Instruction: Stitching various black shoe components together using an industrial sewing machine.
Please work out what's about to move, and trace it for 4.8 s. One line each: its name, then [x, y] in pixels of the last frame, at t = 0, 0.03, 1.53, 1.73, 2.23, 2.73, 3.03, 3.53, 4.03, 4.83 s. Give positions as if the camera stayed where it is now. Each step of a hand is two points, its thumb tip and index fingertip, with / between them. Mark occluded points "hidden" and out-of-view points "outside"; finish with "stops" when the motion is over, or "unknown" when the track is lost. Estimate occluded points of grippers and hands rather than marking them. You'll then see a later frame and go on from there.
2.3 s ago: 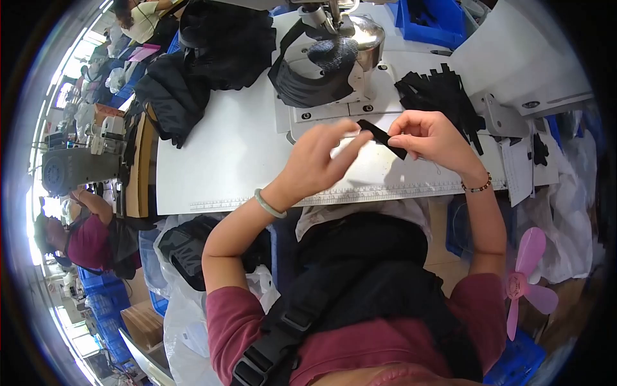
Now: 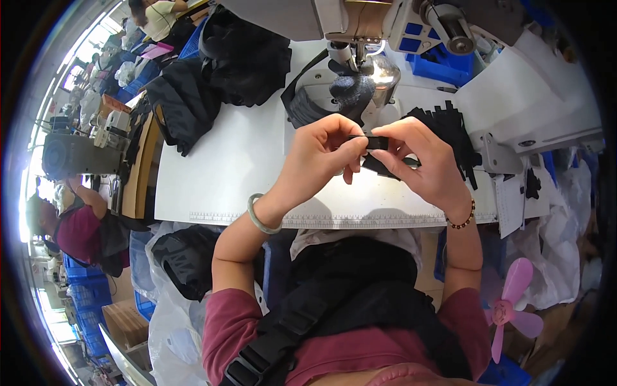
black shoe upper: [333, 96] [333, 96] [341, 117] [343, 118] [338, 125] [334, 121] [334, 121] [295, 134] [270, 141] [292, 160]
black webbing strip: [376, 143] [377, 142] [354, 83] [356, 83] [351, 81] [368, 79] [368, 80] [290, 113] [272, 116] hidden
left hand: [364, 141]/[364, 143] [364, 141]/[363, 142] [339, 81]/[340, 86] [345, 81]/[346, 88] [340, 76]/[343, 80] [333, 63]/[344, 71] [342, 61]/[343, 70] [287, 128]/[289, 123] [260, 140]/[263, 111] [277, 149]/[270, 136]
right hand: [381, 153]/[380, 127] [380, 155]/[380, 128] [363, 112]/[364, 89] [364, 111]/[365, 89] [355, 110]/[360, 89] [360, 101]/[378, 91] [362, 106]/[383, 104] [314, 157]/[318, 112] [277, 140]/[276, 116] [299, 170]/[291, 133]

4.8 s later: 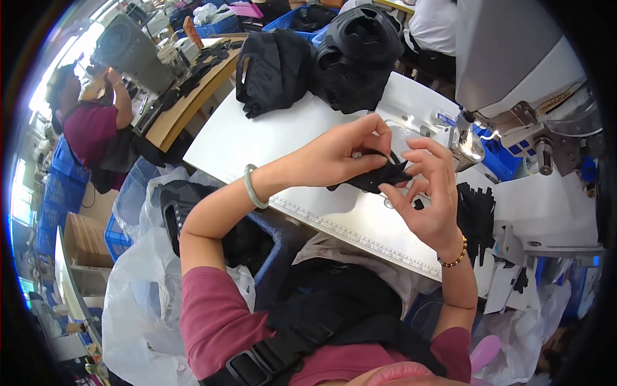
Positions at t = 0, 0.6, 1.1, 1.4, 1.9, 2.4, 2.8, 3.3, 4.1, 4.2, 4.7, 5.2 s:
black shoe upper: [376, 176] [392, 236] [370, 242] [363, 243] [355, 248] [357, 245] [358, 244] [359, 245] [356, 245] stops
black webbing strip: hidden hidden hidden hidden hidden hidden hidden hidden hidden hidden [353, 220] [344, 202]
blue-handled thread snips: hidden hidden [446, 248] [457, 249] [381, 221] [377, 221] [376, 220] [375, 222] [371, 224] [370, 225] [367, 225] [367, 221]
left hand: [379, 161]/[380, 147] [380, 200]/[396, 176] [364, 217]/[368, 209] [356, 223]/[360, 216] [355, 222]/[356, 217] [354, 224]/[356, 218] [354, 223]/[355, 218] [354, 223]/[357, 219] [347, 223]/[353, 220] unknown
right hand: [389, 188]/[405, 156] [410, 207]/[401, 206] [450, 262]/[455, 248] [460, 256]/[464, 248] [382, 232]/[383, 215] [384, 230]/[381, 218] [383, 226]/[379, 217] [384, 229]/[378, 218] [379, 232]/[378, 222] [379, 233]/[378, 223] [380, 234]/[382, 231] [373, 232]/[373, 219]

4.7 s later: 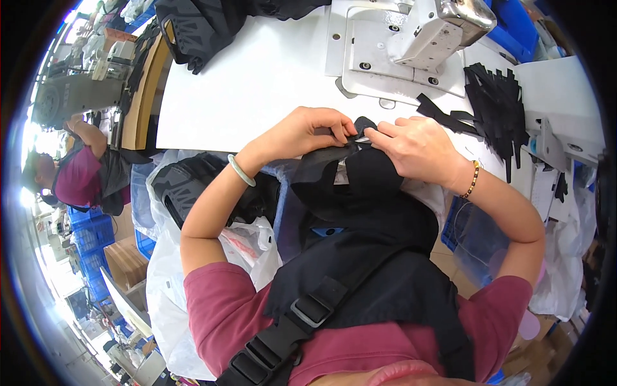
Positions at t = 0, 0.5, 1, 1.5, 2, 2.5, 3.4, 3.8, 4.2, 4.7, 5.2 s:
black shoe upper: [357, 170] [353, 166] [338, 151] [402, 17] [429, 35] [427, 28] [446, 10] [446, 10] [446, 10] [424, 35] [426, 32]
black webbing strip: [349, 137] [329, 119] [334, 102] hidden hidden hidden [417, 27] [436, 47] outside [445, 14] [443, 18]
blue-handled thread snips: [366, 139] [364, 135] [381, 144] [457, 41] [474, 76] [471, 75] [451, 131] stops
left hand: [336, 143]/[341, 138] [334, 129]/[337, 124] [343, 103]/[349, 105] outside outside outside [429, 38]/[412, 8] [423, 44]/[418, 39] outside/[427, 0] outside/[434, 13] outside/[434, 12]
right hand: [387, 147]/[389, 142] [378, 146]/[373, 130] [390, 128]/[381, 109] [420, 51]/[423, 64] [450, 72]/[458, 66] [443, 67]/[460, 68] [451, 88]/[455, 68] [447, 54]/[444, 53] [458, 28]/[472, 53] [446, 41]/[459, 37] [441, 41]/[452, 22]

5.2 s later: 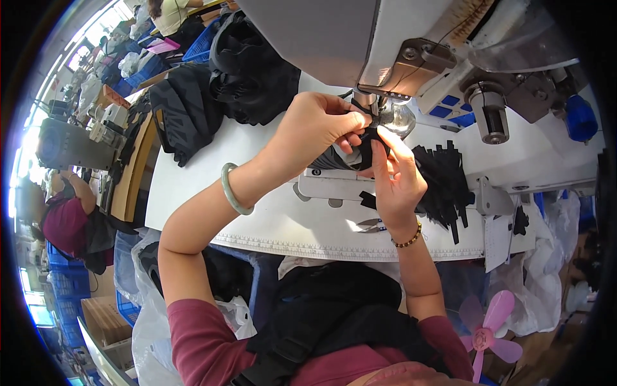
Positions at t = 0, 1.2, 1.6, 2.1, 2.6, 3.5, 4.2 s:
black shoe upper: [351, 154] [352, 150] [349, 152] [346, 149] [327, 157] [252, 184] [255, 183]
black webbing strip: [372, 129] [373, 121] [369, 125] [381, 122] [352, 114] [277, 154] hidden
left hand: [362, 116]/[365, 124] [366, 122]/[357, 127] [362, 117]/[361, 122] [358, 101]/[345, 107] [347, 118]/[344, 118] [263, 165]/[266, 131] [217, 162]/[213, 162]
right hand: [371, 150]/[379, 130] [372, 153]/[378, 135] [365, 153]/[376, 135] [371, 141]/[393, 145] [340, 171]/[362, 167] [300, 186]/[290, 178] [296, 205]/[301, 190]

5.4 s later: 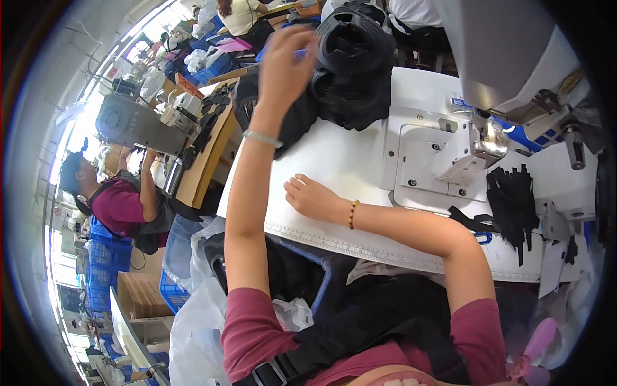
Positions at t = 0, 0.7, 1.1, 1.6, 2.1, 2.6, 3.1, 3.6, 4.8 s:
black shoe upper: [352, 43] [342, 39] [370, 153] [438, 155] [460, 155] [455, 152] [455, 148] [435, 140] [435, 140]
left hand: [317, 44]/[307, 36] [343, 16]/[332, 18] [347, 180]/[349, 167] [445, 127]/[441, 139] [461, 113]/[461, 130] [462, 110]/[468, 120] [457, 113]/[451, 114] [445, 188]/[453, 179] [474, 201]/[474, 197]
right hand: [296, 200]/[294, 194] [397, 222]/[383, 211] [396, 226]/[389, 214] [465, 165]/[453, 179] [476, 161]/[465, 162] [474, 157]/[464, 160] [479, 167]/[472, 173] [466, 255]/[463, 244] [486, 213]/[485, 213]

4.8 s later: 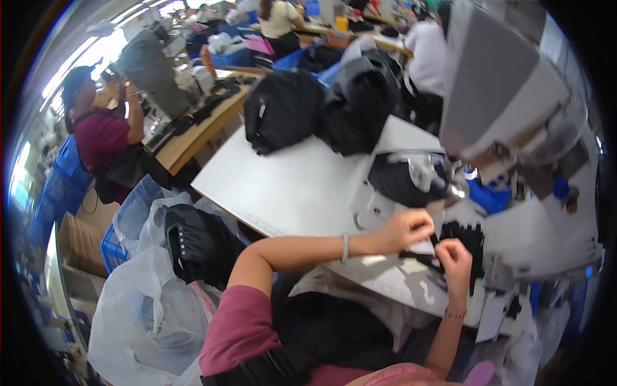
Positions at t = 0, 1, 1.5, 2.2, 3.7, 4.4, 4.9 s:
black shoe upper: [407, 180] [407, 180] [407, 180] [407, 180] [404, 200] [402, 199] [402, 195]
black webbing strip: [435, 241] [426, 233] [421, 232] [421, 228] [436, 180] stops
left hand: [429, 233]/[429, 231] [419, 232]/[430, 222] [417, 225]/[423, 220] [415, 223]/[414, 221] [430, 173]/[427, 177] [431, 175]/[424, 178] [436, 171]/[433, 172]
right hand: [437, 248]/[437, 248] [430, 234]/[431, 228] [428, 230]/[430, 226] [428, 236]/[438, 219] [426, 202]/[441, 189] stops

